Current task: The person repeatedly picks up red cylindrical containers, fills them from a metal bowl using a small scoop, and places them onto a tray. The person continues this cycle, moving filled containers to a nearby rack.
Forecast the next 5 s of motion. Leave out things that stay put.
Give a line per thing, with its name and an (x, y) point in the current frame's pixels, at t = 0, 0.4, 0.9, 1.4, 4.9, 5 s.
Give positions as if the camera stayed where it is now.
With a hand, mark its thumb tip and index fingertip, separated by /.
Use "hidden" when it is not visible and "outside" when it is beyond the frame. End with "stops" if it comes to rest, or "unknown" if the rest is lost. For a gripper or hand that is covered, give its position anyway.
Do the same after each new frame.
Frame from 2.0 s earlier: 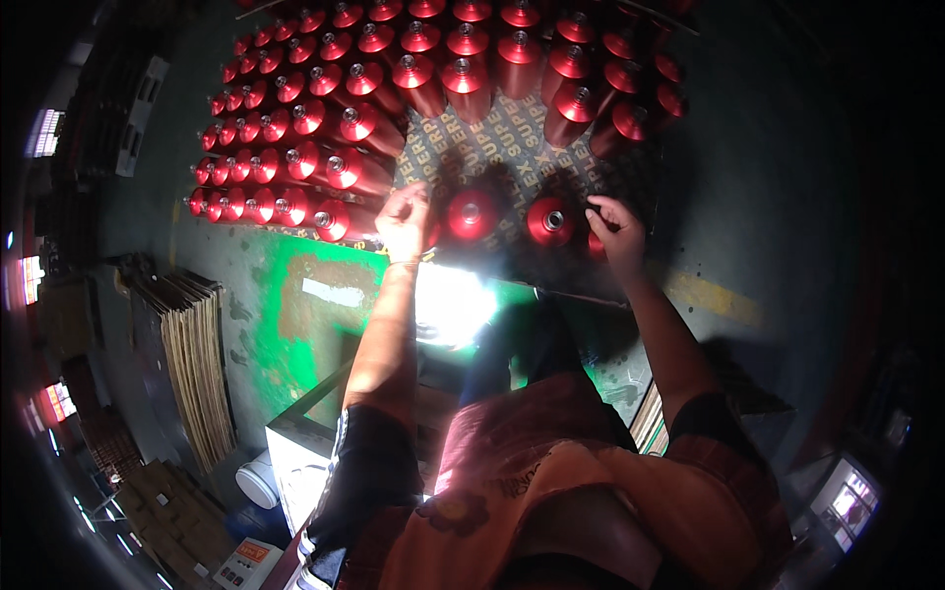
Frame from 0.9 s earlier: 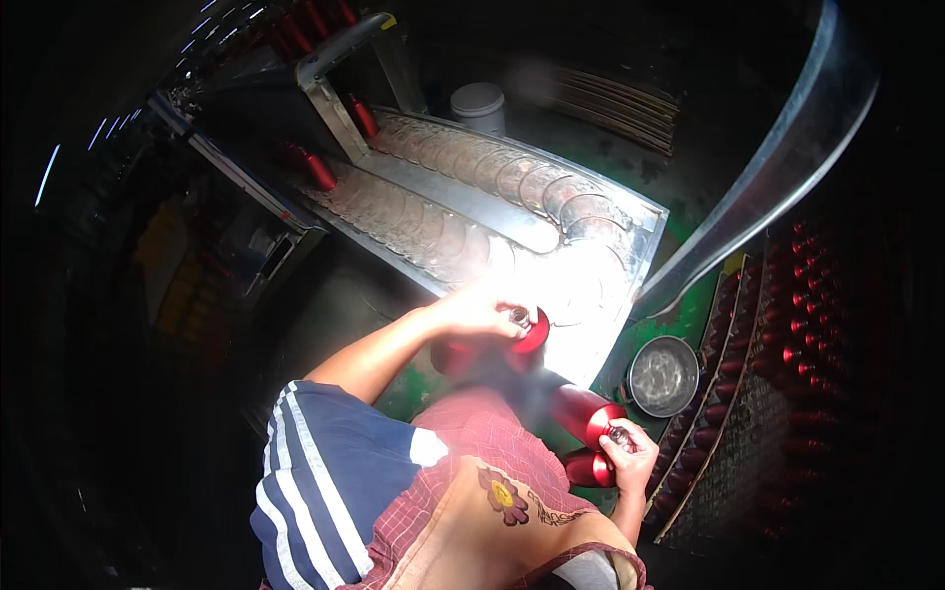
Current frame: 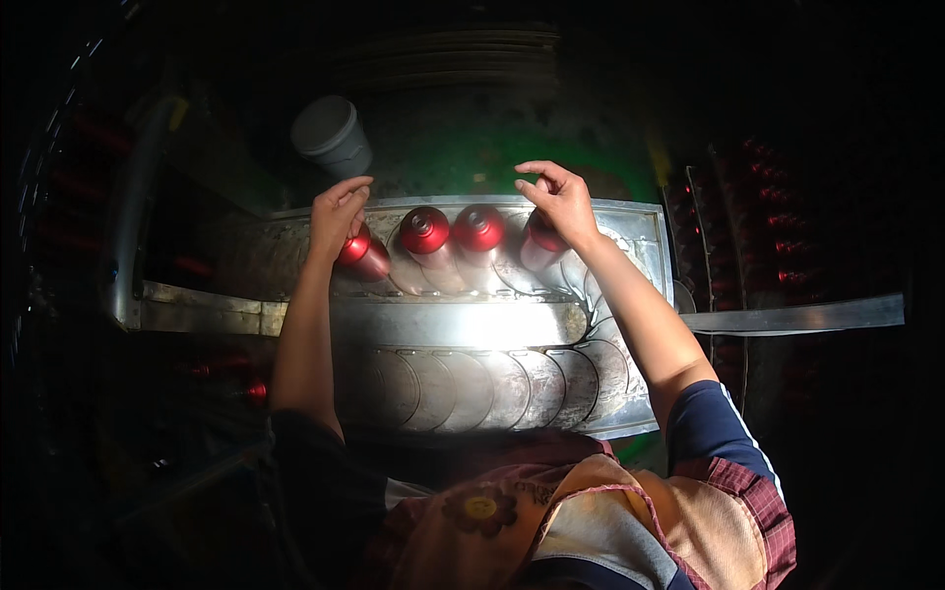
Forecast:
red metal bottle: (812, 292) (812, 292) (812, 292) (812, 292) (698, 295) (696, 293)
red metal bottle: (804, 309) (804, 309) (804, 309) (804, 309) (746, 346) (742, 345)
left hand: (372, 197)/(375, 186) (422, 303)/(437, 290) (751, 384)/(747, 390) (798, 324)/(805, 315) (694, 285)/(706, 297) (692, 283)/(703, 296)
right hand: (514, 191)/(514, 174) (648, 328)/(648, 312) (763, 405)/(765, 393) (802, 392)/(814, 387) (754, 322)/(749, 318) (750, 318)/(745, 313)

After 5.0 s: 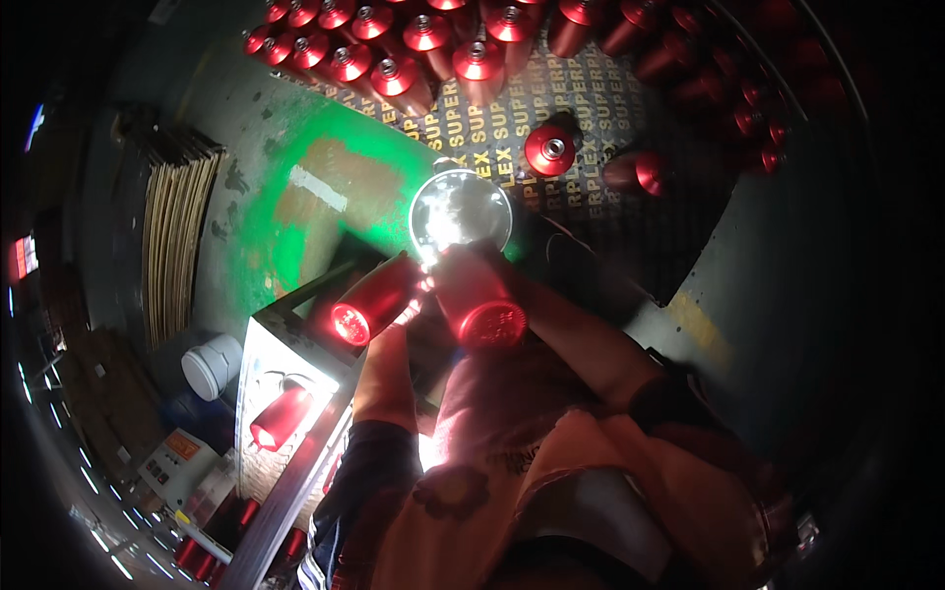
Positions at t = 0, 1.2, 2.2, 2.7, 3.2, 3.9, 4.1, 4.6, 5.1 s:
red metal bottle: (375, 299) (494, 139) hidden hidden (265, 557) stops
red metal bottle: (477, 298) (539, 154) (465, 474) (355, 574) (328, 516) (300, 569) (302, 551) stops
red metal bottle: (549, 149) (549, 149) (510, 515) outside outside stops
red metal bottle: (635, 173) (678, 221) (542, 536) outside outside stops
left hand: (380, 264)/(407, 257) (495, 118)/(497, 96) (468, 487)/(463, 474) (367, 580)/(354, 575) (336, 519)/(324, 510) (252, 559)/(252, 553) (249, 531)/(254, 527) (254, 541)/(265, 533) (254, 538)/(263, 526)
right hand: (454, 255)/(443, 256) (661, 201)/(669, 187) (542, 446)/(534, 436) (429, 535)/(413, 534) (331, 498)/(321, 490) (304, 573)/(301, 576) (308, 561)/(300, 562) (321, 565)/(311, 554) (319, 556)/(310, 551)

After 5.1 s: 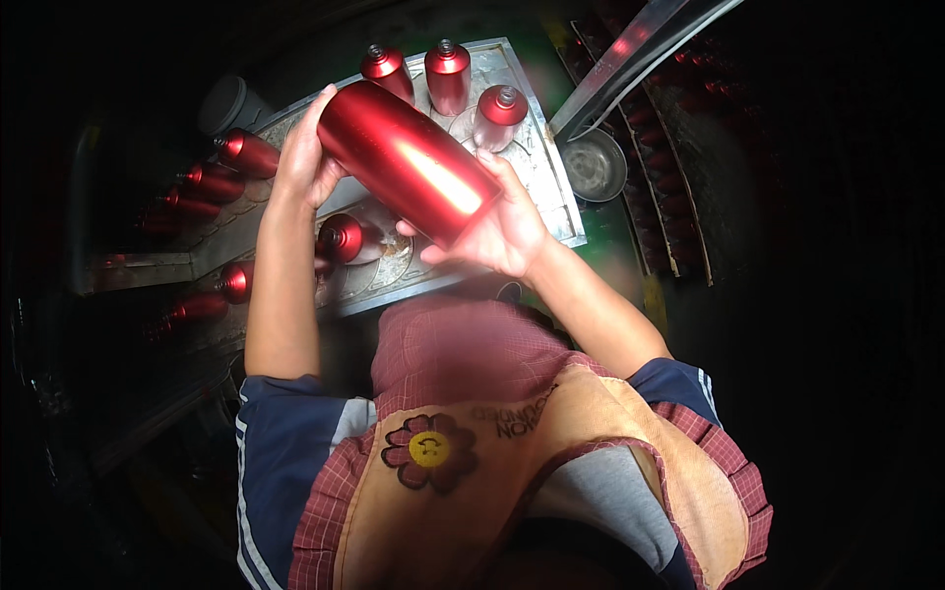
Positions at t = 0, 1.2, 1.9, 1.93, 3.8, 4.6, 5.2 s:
red metal bottle: (409, 161) (398, 144) (390, 143) (390, 142) (198, 545) (165, 483) hidden
left hand: (321, 89)/(353, 98) (286, 117)/(327, 101) (283, 124)/(321, 106) (283, 124)/(321, 105) (198, 563)/(191, 567) (172, 486)/(171, 493) (317, 503)/(323, 493)
right hand: (482, 148)/(407, 168) (505, 144)/(477, 116) (452, 200)/(476, 112) (452, 199)/(476, 111) (287, 373)/(294, 369) (243, 439)/(247, 437) (466, 477)/(460, 458)

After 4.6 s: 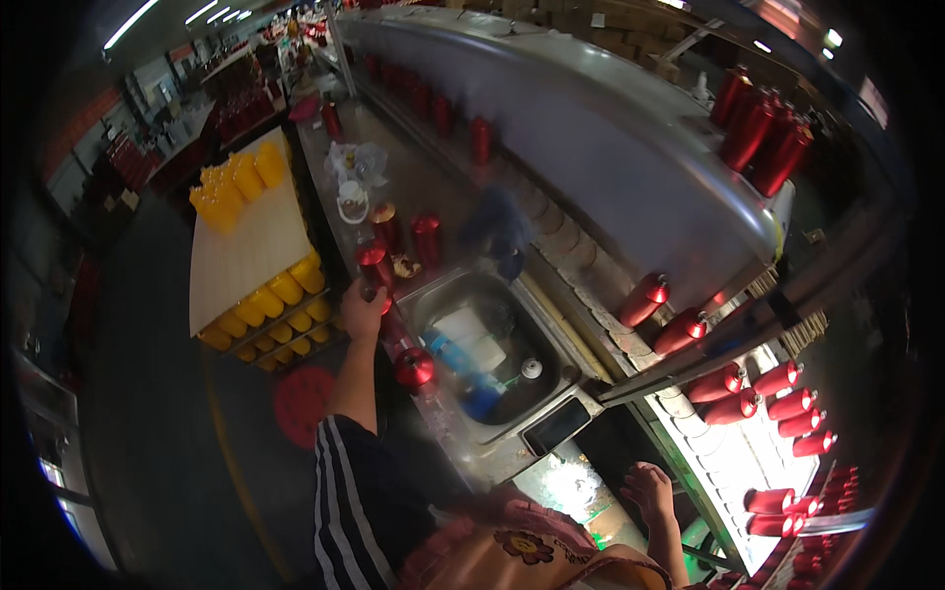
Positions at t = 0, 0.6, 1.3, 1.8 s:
left hand: (381, 289)/(357, 279) (699, 563)/(700, 560) (774, 583)/(769, 585) unknown
right hand: (646, 469)/(639, 468) outside/(705, 586) outside unknown

